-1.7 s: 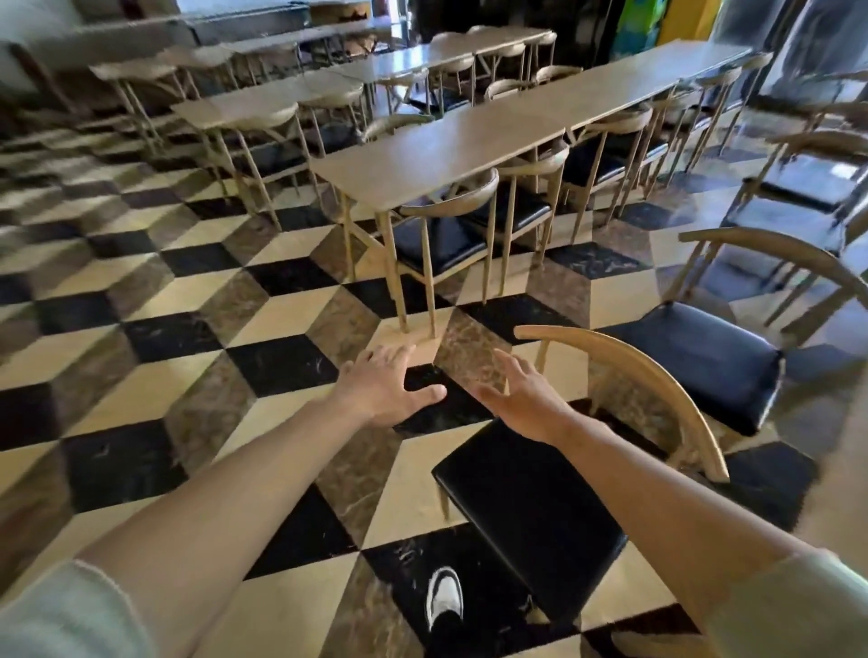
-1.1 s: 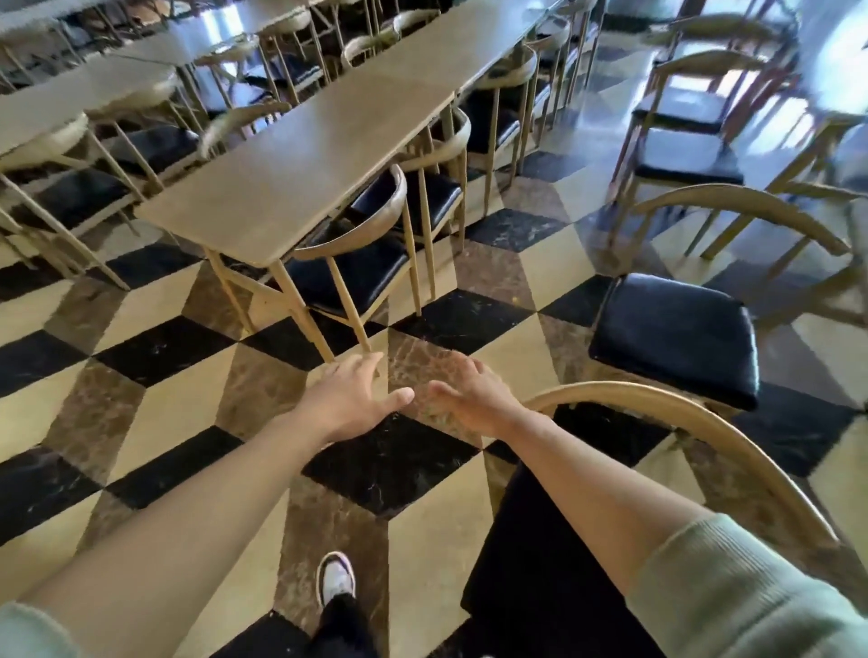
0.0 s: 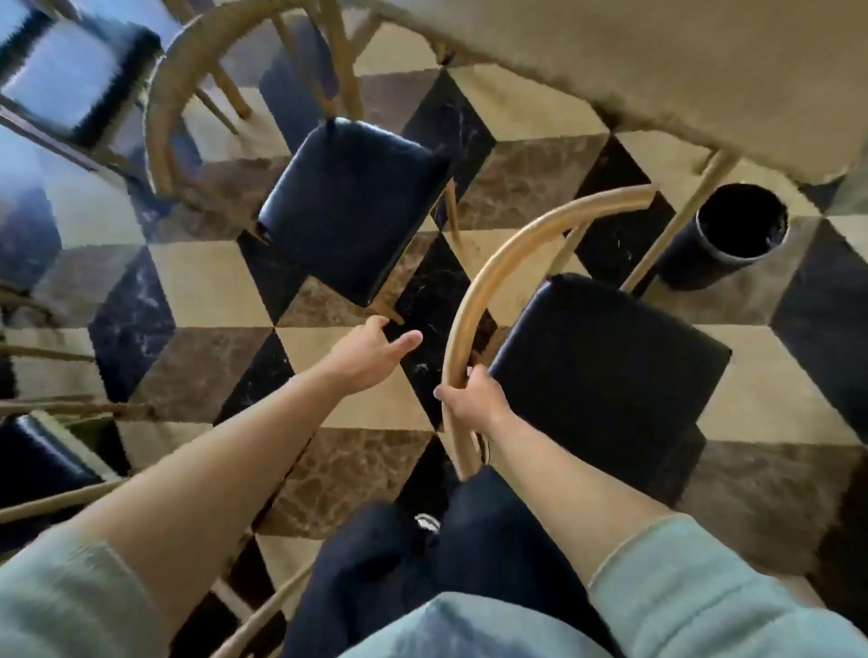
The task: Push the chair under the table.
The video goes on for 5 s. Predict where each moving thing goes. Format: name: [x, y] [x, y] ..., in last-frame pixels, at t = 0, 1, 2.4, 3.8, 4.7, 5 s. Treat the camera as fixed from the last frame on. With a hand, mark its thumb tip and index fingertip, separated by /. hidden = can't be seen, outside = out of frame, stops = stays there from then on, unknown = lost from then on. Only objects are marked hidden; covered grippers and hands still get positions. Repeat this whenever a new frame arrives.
wooden chair with black seat: [604, 373] [559, 334] [568, 206] [545, 160] stops
wooden chair with black seat: [350, 204] [350, 204] [350, 204] [350, 204] [347, 179] [331, 184]
left hand: [418, 330]/[379, 319] [480, 229]/[490, 202] [501, 188]/[474, 177] [181, 105]/[201, 128] [142, 102]/[159, 123] [167, 84]/[174, 99]
right hand: [432, 389]/[470, 365] [419, 357]/[434, 348] [627, 266]/[613, 259] [252, 139]/[266, 114] [152, 141]/[191, 158] [147, 135]/[175, 149]

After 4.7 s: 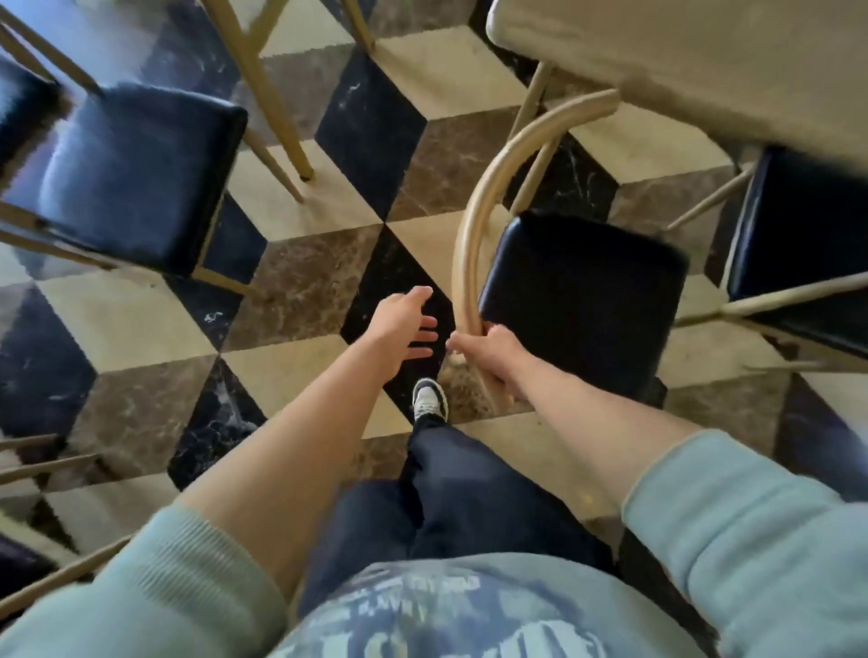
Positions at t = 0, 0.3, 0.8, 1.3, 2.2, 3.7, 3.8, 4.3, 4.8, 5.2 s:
wooden chair with black seat: [580, 298] [575, 312] [581, 312] [579, 304] [575, 229] [615, 200] outside stops
left hand: [427, 290]/[423, 302] [446, 256]/[442, 267] [495, 183]/[496, 192] [576, 156]/[560, 136] [474, 144]/[470, 127] [561, 126]/[534, 157] [534, 111]/[511, 150] [240, 154]/[254, 187] outside/[32, 222] outside
right hand: [446, 342]/[466, 339] [446, 338]/[458, 338] [435, 344]/[456, 356] [450, 352]/[470, 347] [580, 343]/[591, 346] [732, 219]/[683, 211] [663, 171]/[636, 163] [346, 106]/[347, 106] [93, 124]/[99, 127] outside

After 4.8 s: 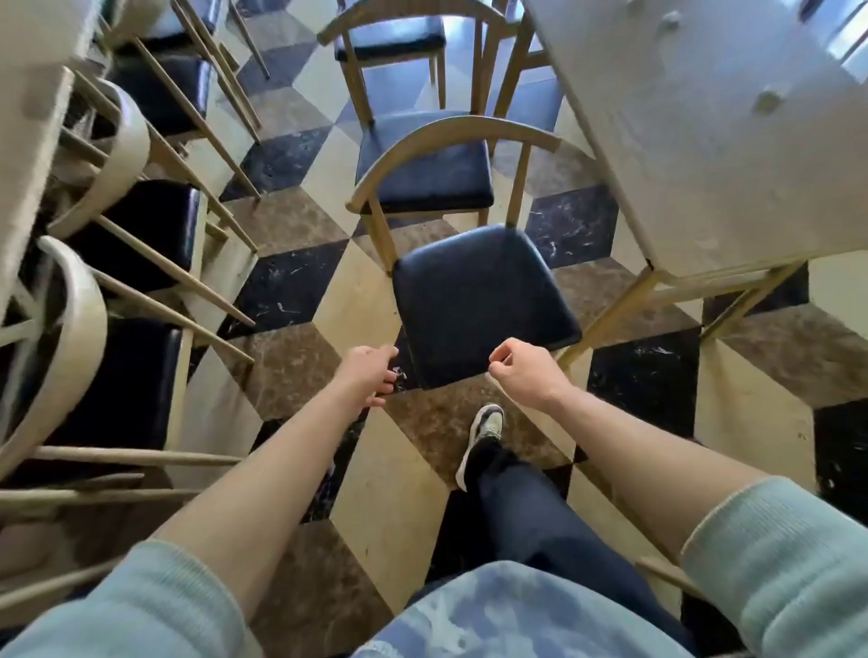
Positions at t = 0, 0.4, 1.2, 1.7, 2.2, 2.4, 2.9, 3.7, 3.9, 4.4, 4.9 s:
wooden chair with black seat: [481, 298] [481, 298] [474, 311] [471, 310] [475, 310] [480, 298] [512, 286] [520, 240] [524, 237] [531, 244] [535, 259]
left hand: [391, 348]/[391, 361] [343, 189]/[340, 203] [409, 137]/[407, 149] [467, 131]/[467, 131] [491, 139]/[500, 140] [479, 127]/[486, 127] [481, 115]/[489, 110] [484, 82]/[490, 77] [487, 81]/[491, 80] [496, 117]/[497, 110] [504, 140]/[499, 138]
right hand: [490, 364]/[492, 367] [423, 252]/[422, 260] [354, 170]/[358, 187] [353, 167]/[352, 183] [356, 174]/[360, 194] [353, 174]/[358, 192] [369, 190]/[376, 204] [411, 164]/[419, 174] [436, 170]/[446, 181] [510, 214]/[517, 216] [544, 240]/[544, 244]

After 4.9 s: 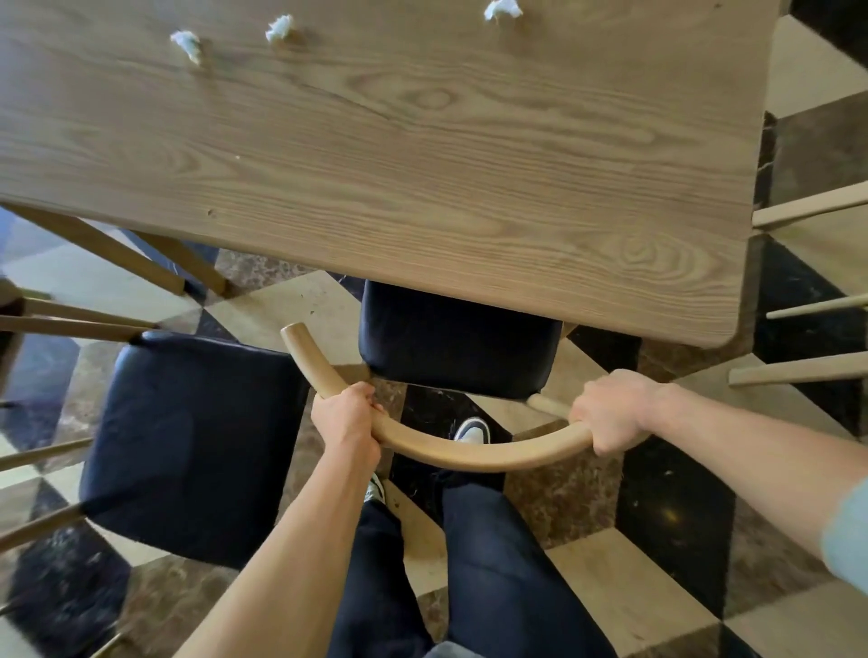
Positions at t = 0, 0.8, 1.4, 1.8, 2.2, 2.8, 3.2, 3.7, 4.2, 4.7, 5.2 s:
wooden chair with black seat: [458, 346] [466, 339] [457, 312] stops
wooden chair with black seat: [193, 445] [193, 445] [193, 445] [193, 445] [193, 445] [189, 443] [175, 447] [185, 441] [183, 363] [224, 302] [243, 296]
left hand: [368, 391]/[349, 385] [384, 386]/[363, 388] [242, 410]/[253, 415] outside outside outside outside outside outside outside [34, 348]/[23, 358]
right hand: [597, 449]/[588, 440] [615, 454]/[592, 442] [323, 459]/[343, 396] [162, 559]/[176, 509] outside outside outside outside outside [169, 439]/[189, 422] [232, 391]/[233, 381]

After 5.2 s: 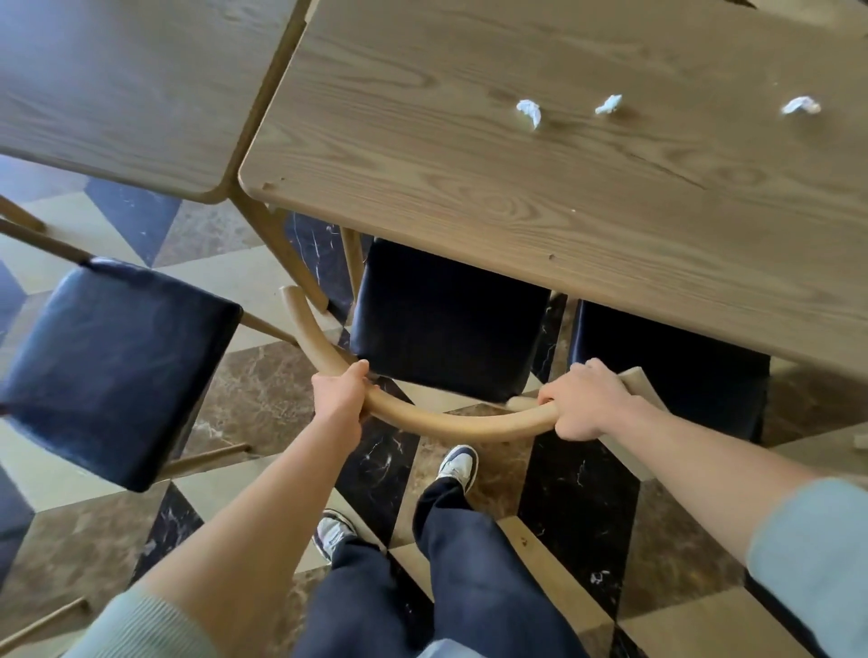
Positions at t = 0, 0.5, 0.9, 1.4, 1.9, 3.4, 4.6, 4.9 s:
wooden chair with black seat: [448, 326] [437, 310] [440, 301] [434, 288] stops
wooden chair with black seat: [119, 369] [119, 369] [119, 369] [119, 369] [119, 369] [81, 303] [141, 243] [132, 244]
left hand: [361, 365]/[341, 373] [351, 332]/[331, 338] [325, 320]/[335, 344] [120, 448]/[144, 455] outside outside outside outside
right hand: [562, 423]/[545, 413] [534, 394]/[527, 380] [531, 394]/[523, 352] [220, 425]/[223, 395] outside outside [87, 278]/[94, 267] [78, 278]/[109, 274]

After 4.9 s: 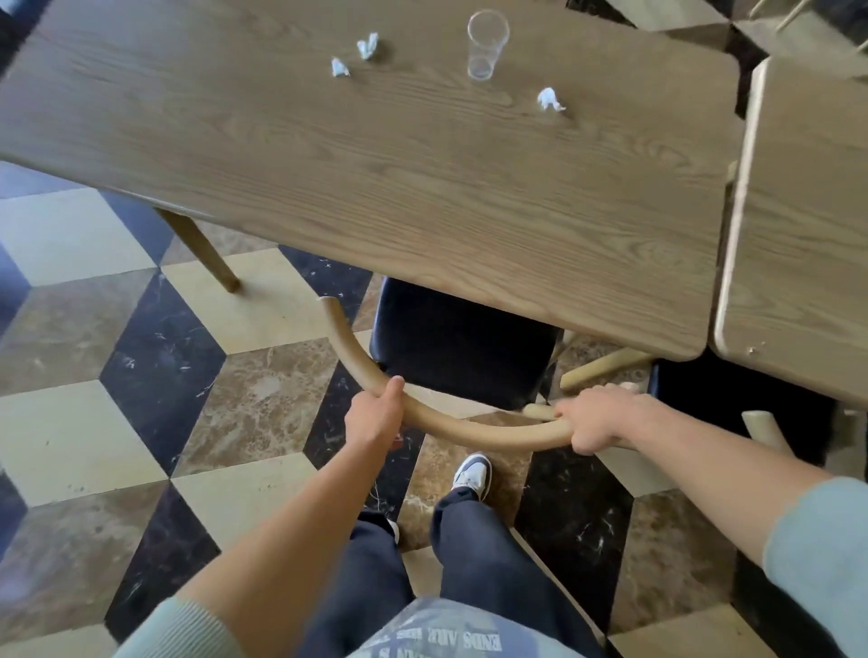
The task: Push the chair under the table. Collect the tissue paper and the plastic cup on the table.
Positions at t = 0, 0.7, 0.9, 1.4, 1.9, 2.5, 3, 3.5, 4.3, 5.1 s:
wooden chair with black seat: [461, 350] [387, 342] [387, 342] hidden hidden hidden hidden hidden hidden hidden
wooden chair with black seat: outside outside outside outside outside outside outside outside outside [436, 18]
left hand: [395, 380]/[395, 404] outside outside outside outside outside outside outside outside outside
right hand: [583, 443]/[560, 421] [30, 296]/[28, 300] outside outside outside outside outside outside outside outside

